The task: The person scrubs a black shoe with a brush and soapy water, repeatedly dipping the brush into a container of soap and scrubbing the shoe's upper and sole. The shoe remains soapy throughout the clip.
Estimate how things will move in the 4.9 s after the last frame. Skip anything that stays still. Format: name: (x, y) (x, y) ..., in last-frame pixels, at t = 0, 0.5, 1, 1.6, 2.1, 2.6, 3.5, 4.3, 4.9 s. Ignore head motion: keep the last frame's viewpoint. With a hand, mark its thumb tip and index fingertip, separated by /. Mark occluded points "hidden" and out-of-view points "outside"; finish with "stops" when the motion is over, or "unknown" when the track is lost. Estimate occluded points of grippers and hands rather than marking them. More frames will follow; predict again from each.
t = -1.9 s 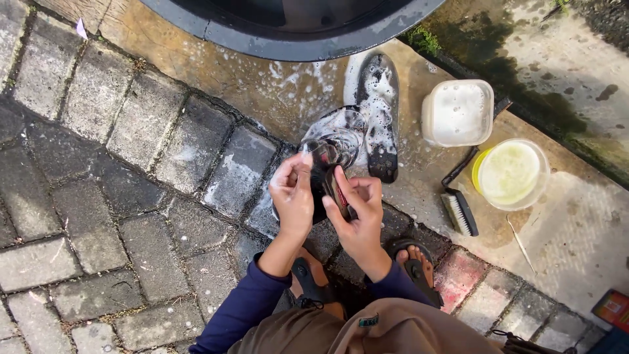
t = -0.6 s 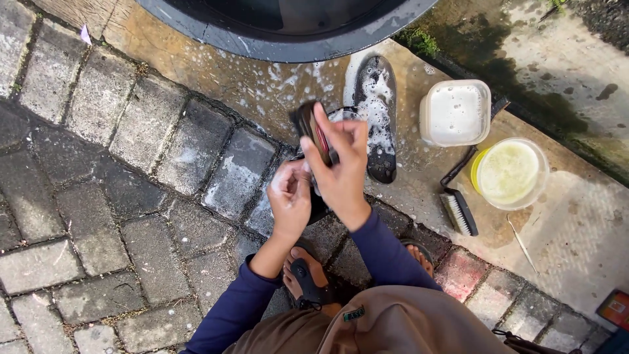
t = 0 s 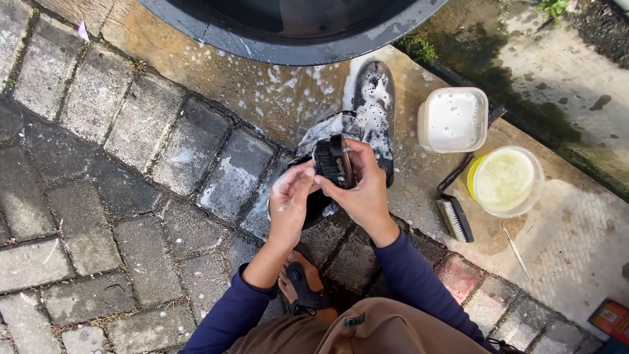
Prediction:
black high-top shoe: (314, 167) (318, 165) (314, 165) (308, 167) (329, 158) (321, 162) (316, 161) (313, 166) (321, 163)
wooden scrub brush with black bristles: (336, 162) (366, 174) (335, 181) (337, 137) (342, 192) (454, 113) (332, 178) (331, 166) (333, 188)
left hand: (309, 169)/(316, 161) (326, 167)/(316, 155) (320, 157)/(320, 147) (320, 169)/(323, 158) (312, 170)/(312, 159) (335, 173)/(322, 163) (316, 216)/(318, 188) (315, 219)/(316, 183) (316, 208)/(324, 164)
right hand: (319, 179)/(344, 142) (347, 185)/(364, 152) (338, 186)/(351, 153) (331, 159)/(347, 124) (343, 201)/(354, 168) (449, 125)/(464, 108) (334, 175)/(334, 152) (331, 171)/(331, 150) (335, 181)/(332, 158)

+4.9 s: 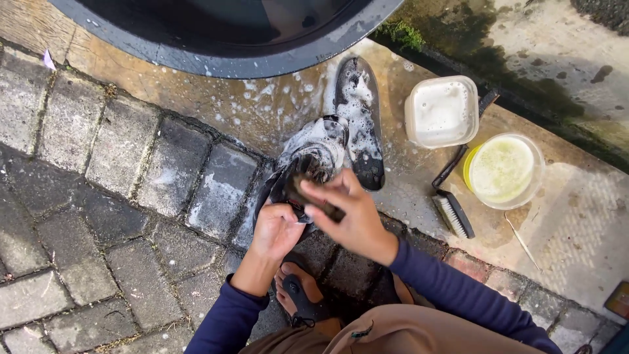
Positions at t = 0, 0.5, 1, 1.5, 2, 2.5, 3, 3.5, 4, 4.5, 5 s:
black high-top shoe: (303, 172) (300, 179) (302, 174) (292, 174) (295, 179) (294, 181) (285, 181) (287, 182) (287, 180) (284, 181) (290, 175)
wooden scrub brush with black bristles: (316, 199) (343, 148) (335, 134) (331, 130) (329, 149) (333, 178) (310, 134) (287, 112) (286, 112) (310, 118) (326, 105)
left hand: (301, 220)/(306, 172) (303, 222)/(306, 180) (305, 187)/(297, 167) (307, 153)/(301, 156) (308, 150)/(304, 153) (308, 178)/(306, 177) (308, 174)/(307, 173) (309, 170)/(307, 168) (306, 170)/(306, 169) (308, 167)/(306, 165) (307, 153)/(306, 165)
right hand: (317, 190)/(312, 167) (338, 157)/(338, 136) (338, 133)/(338, 112) (330, 138)/(335, 117) (322, 153)/(325, 128) (325, 176)/(326, 152) (307, 148)/(306, 126) (288, 123)/(286, 100) (285, 125)/(283, 103) (306, 133)/(306, 109) (325, 111)/(328, 90)

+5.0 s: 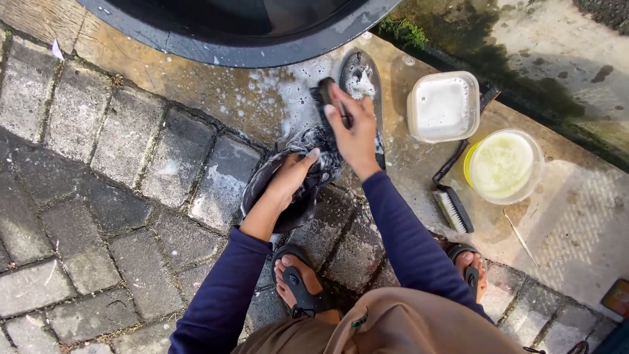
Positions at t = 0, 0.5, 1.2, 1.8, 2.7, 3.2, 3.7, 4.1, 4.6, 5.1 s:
black high-top shoe: (295, 172) (298, 174) (292, 176) (293, 179) (289, 175) (309, 173) (304, 173) (318, 169) (314, 166) (316, 163)
wooden scrub brush with black bristles: (332, 103) (318, 142) (314, 145) (306, 116) (319, 133) (380, 188) (335, 190) (435, 98) (430, 104) (479, 42)
left hand: (312, 151)/(311, 163) (294, 148)/(305, 162) (302, 160)/(304, 160) (302, 150)/(306, 156) (300, 148)/(305, 157) (283, 135)/(293, 108) (282, 166)/(280, 161) (308, 198)/(297, 193) (262, 148)/(234, 136) (264, 153)/(252, 148)
right hand: (331, 110)/(335, 89) (313, 151)/(318, 128) (305, 153)/(307, 132) (303, 129)/(304, 108) (317, 141)/(320, 119) (367, 187)/(371, 175) (321, 211)/(341, 178) (428, 120)/(452, 98) (423, 117)/(444, 89) (471, 59)/(499, 39)

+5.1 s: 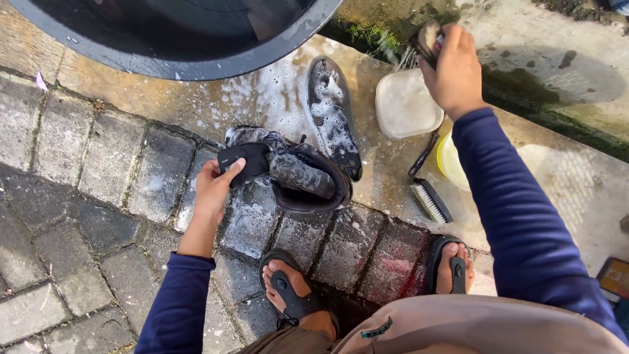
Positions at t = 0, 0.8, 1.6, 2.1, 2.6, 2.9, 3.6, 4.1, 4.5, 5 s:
black high-top shoe: (292, 170) (292, 189) (306, 194) (300, 158) (300, 162) stops
wooden scrub brush with black bristles: (429, 44) (477, 162) (499, 143) (493, 152) (280, 217) (272, 223) (283, 193) (282, 193) (265, 233) (265, 234)
left hand: (241, 164)/(230, 161) (247, 179)/(240, 181) (248, 232)/(244, 247) (259, 195)/(253, 205) (270, 214)/(264, 200) (271, 228)/(254, 192) (275, 236)/(259, 195) (273, 234)/(258, 195) (273, 236)/(265, 210) (275, 239)/(263, 209)
right hand: (424, 60)/(446, 39) (461, 167)/(491, 152) (480, 153)/(513, 141) (491, 153)/(516, 144) (290, 219)/(284, 190) (275, 227)/(269, 197) (279, 209)/(274, 185) (275, 208)/(270, 183) (268, 235)/(259, 210) (273, 229)/(265, 207)

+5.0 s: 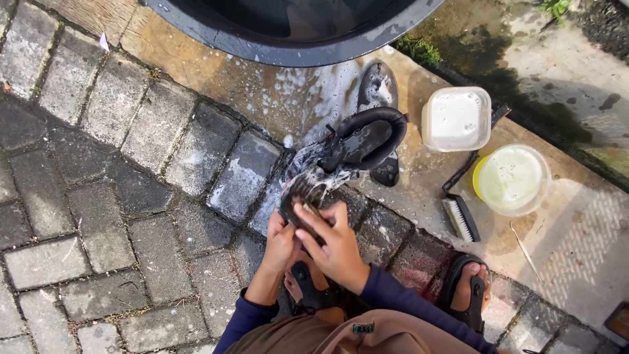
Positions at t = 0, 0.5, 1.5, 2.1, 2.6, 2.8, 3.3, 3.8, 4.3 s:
black high-top shoe: (344, 155) (345, 157) (345, 154) (358, 149) (349, 150) (358, 144) (349, 154) stops
wooden scrub brush with black bristles: (305, 216) (342, 197) (311, 206) (306, 157) (309, 209) (311, 159) (311, 200) (314, 196) (316, 193)
left hand: (307, 224)/(301, 193) (286, 192)/(290, 179) (286, 186)/(290, 172) (293, 192)/(299, 180) (284, 186)/(290, 173) (293, 195)/(300, 183) (293, 192)/(300, 182) (281, 182)/(291, 173) (282, 187)/(299, 177)
right hand: (312, 213)/(309, 190) (346, 189)/(342, 167) (307, 208)/(311, 178) (304, 175)/(311, 145) (304, 214)/(311, 184) (309, 177)/(315, 148) (311, 202)/(317, 170) (311, 207)/(314, 178) (313, 204)/(314, 177)

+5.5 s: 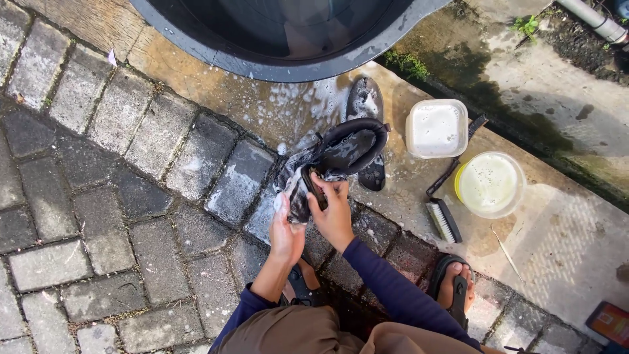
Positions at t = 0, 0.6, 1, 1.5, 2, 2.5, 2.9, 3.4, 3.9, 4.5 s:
black high-top shoe: (332, 159) (335, 157) (336, 157) (332, 157) (328, 145) (306, 143) stops
wooden scrub brush with black bristles: (316, 189) (314, 190) (299, 217) (377, 163) (372, 168) (329, 173) (319, 165) (326, 164) (320, 171) (313, 181)
left hand: (280, 200)/(294, 187) (282, 201)/(298, 188) (269, 198)/(286, 189) (305, 158)/(288, 132) (313, 164)/(308, 150) (313, 163)/(303, 133) (313, 160)/(309, 127) stops
right hand: (305, 204)/(308, 184) (308, 205)/(309, 183) (298, 225)/(298, 201) (371, 180)/(371, 153) (367, 175)/(369, 152) (330, 187)/(326, 162) (314, 176)/(318, 172) (322, 171)/(322, 162) (317, 163)/(325, 160) (309, 184)/(312, 179)

